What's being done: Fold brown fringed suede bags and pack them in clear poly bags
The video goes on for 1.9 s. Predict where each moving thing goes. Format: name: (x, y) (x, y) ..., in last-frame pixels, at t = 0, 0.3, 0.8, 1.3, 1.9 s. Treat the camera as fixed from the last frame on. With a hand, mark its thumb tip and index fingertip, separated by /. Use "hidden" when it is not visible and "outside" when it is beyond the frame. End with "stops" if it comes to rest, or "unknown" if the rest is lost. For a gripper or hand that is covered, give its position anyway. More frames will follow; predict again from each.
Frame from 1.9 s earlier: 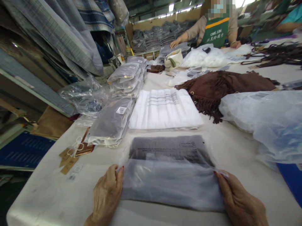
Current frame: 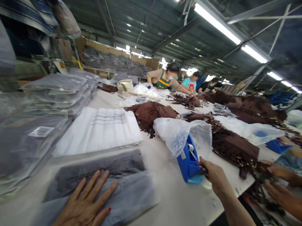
clear poly bag packed with a folded suede bag: (97, 191) (101, 186) (101, 191) (100, 197) (105, 197)
right hand: (201, 156)/(199, 164) (211, 162)/(208, 166) (201, 180)/(199, 183) (152, 197)/(158, 201) (130, 173)/(136, 168)

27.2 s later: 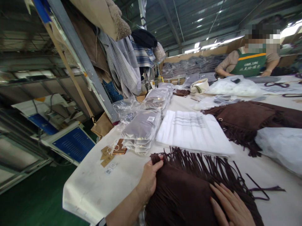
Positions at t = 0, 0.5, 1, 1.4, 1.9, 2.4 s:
brown fringed suede bag: (191, 195) (199, 198) (199, 199) (199, 185) (200, 169) (203, 196)
left hand: (165, 163)/(163, 159) outside/(206, 194) (166, 161)/(163, 166) (177, 155)/(180, 164) (192, 155)/(197, 163) (190, 224)/(214, 212)

